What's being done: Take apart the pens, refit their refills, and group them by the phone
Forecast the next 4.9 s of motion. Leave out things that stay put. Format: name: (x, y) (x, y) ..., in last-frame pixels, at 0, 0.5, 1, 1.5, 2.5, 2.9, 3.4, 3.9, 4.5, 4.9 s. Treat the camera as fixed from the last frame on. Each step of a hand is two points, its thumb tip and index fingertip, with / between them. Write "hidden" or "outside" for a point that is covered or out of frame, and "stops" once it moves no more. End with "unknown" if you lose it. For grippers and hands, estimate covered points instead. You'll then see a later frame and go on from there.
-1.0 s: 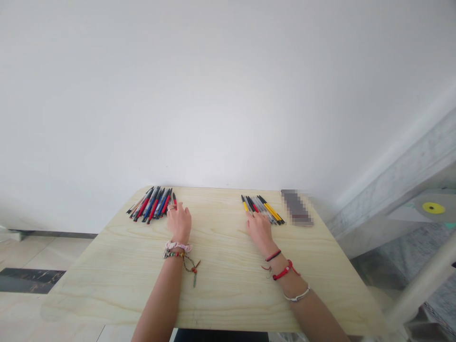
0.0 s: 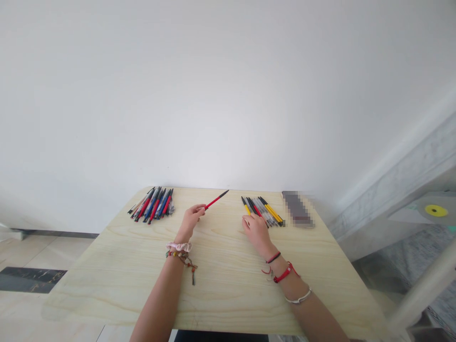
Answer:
red pen barrel: (210, 204) (226, 215) (232, 219) (226, 212) stops
black pen grip and tip: (223, 194) (242, 214) (246, 214) (238, 202) stops
bunch of yellow, grey and red pens: (265, 211) (265, 211) (265, 211) (265, 211) (264, 208) (263, 207) (262, 205) (262, 205) (262, 202) (260, 201)
left hand: (205, 208)/(206, 205) (218, 213)/(220, 213) (227, 222)/(229, 221) (223, 215)/(225, 217) stops
right hand: (245, 218)/(242, 221) (248, 210)/(250, 215) (251, 207)/(252, 221) (246, 214)/(248, 220) (253, 217)/(256, 205) (252, 214)/(257, 203) (250, 208)/(257, 200) (251, 202)/(257, 198) (265, 200)/(272, 197) (261, 198)/(267, 195)

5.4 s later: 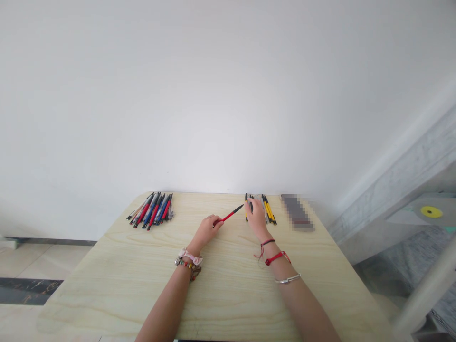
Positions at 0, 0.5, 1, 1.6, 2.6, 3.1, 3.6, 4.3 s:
red pen barrel: (227, 218) (226, 218) (226, 217) (233, 224) (231, 232) (228, 226) stops
black pen grip and tip: (238, 208) (237, 208) (237, 208) (246, 219) (247, 223) (243, 221) stops
left hand: (222, 221)/(223, 224) (222, 221)/(222, 224) (222, 221)/(222, 224) (229, 226)/(230, 229) (230, 232)/(229, 240) (225, 228)/(225, 233) (222, 224)/(223, 231) (221, 223)/(222, 229)
right hand: (247, 203)/(246, 198) (245, 215)/(245, 207) (244, 213)/(244, 207) (250, 210)/(253, 227) (250, 215)/(252, 228) (249, 213)/(251, 224) (247, 216)/(246, 221) (245, 219)/(245, 219)

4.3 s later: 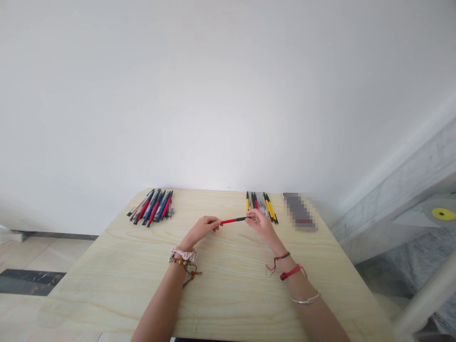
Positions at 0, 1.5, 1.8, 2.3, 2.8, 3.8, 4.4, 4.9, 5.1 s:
red pen barrel: (226, 222) (212, 210) (215, 220) stops
black pen grip and tip: (242, 219) (248, 212) (244, 216) (242, 218) (249, 211) (246, 209) (247, 208) (244, 212) (244, 213)
thin pen refill: hidden (237, 209) (234, 214) (231, 217) (227, 212) (232, 218) (231, 218) (232, 224) (232, 225)
left hand: (221, 222)/(223, 227) (207, 214)/(211, 213) (211, 221)/(213, 218) (223, 218)/(224, 214) (213, 212)/(216, 215) (217, 216)/(220, 220) (217, 217)/(219, 220) (220, 228)/(224, 227) (221, 231)/(225, 228)
right hand: (246, 218)/(246, 217) (252, 213)/(252, 212) (248, 216)/(249, 215) (245, 218)/(246, 217) (253, 212)/(253, 211) (245, 217)/(248, 213) (247, 216)/(250, 212) (248, 221)/(242, 217) (248, 222)/(241, 218)

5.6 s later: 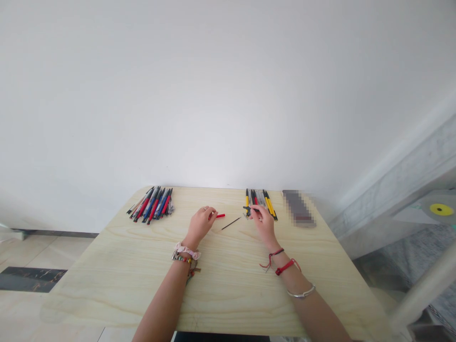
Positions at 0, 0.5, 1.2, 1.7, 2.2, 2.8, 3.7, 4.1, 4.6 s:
black pen grip and tip: (248, 208) (247, 211) (236, 210) stops
left hand: (216, 213)/(216, 214) (225, 219)/(225, 216) (224, 222)/(224, 225) (223, 218)/(222, 219) (226, 224)/(226, 223) (221, 217)/(221, 217) (223, 216)/(224, 217) stops
right hand: (252, 209)/(250, 207) (249, 213)/(248, 212) (240, 210)/(238, 211) (249, 217)/(249, 222) (248, 216)/(248, 221) (250, 210)/(246, 209) (247, 211)/(244, 212) (248, 211)/(244, 212) (240, 216)/(237, 214)

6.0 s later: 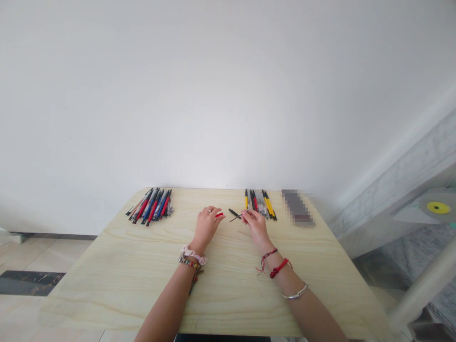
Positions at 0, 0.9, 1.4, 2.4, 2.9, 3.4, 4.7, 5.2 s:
red pen barrel: (218, 215) (220, 214) (221, 215) (228, 218) (230, 220) (231, 219) (220, 212) (220, 214)
black pen grip and tip: (234, 213) (234, 213) (234, 213) (234, 213) (234, 213) (234, 213) (244, 207) (246, 207)
thin pen refill: (237, 217) (240, 210) (240, 211) (239, 217) (241, 217) (242, 217) (232, 207) (232, 209)
left hand: (223, 215)/(221, 211) (219, 215)/(221, 214) (220, 215)/(222, 214) (227, 219)/(231, 218) (227, 219)/(232, 220) (228, 219)/(232, 223) (217, 213)/(220, 212) (218, 213)/(220, 213)
right hand: (242, 211)/(241, 213) (248, 208)/(248, 207) (248, 208)/(247, 207) (239, 215)/(239, 214) (240, 215)/(240, 214) (242, 214)/(241, 214) (250, 209)/(249, 206) (252, 207)/(252, 205)

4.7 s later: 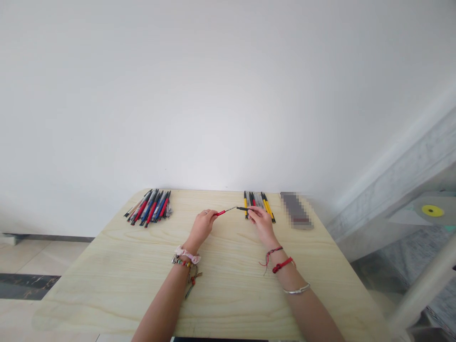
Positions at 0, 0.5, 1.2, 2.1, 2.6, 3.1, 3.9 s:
red pen barrel: (219, 214) (219, 216) (223, 218) (224, 220) (225, 221) (224, 218) (227, 224)
black pen grip and tip: (243, 209) (245, 208) (238, 216) (238, 218) stops
left hand: (216, 215)/(219, 214) (217, 215)/(219, 215) (221, 218)/(223, 218) (221, 219)/(223, 219) (222, 220)/(224, 219) (221, 219)/(223, 219) (224, 223)/(225, 225)
right hand: (248, 211)/(248, 208) (251, 209)/(251, 207) (242, 216)/(241, 213) (240, 218)/(241, 219) (242, 216)/(244, 225) (239, 221)/(238, 216) (240, 220)/(242, 227)

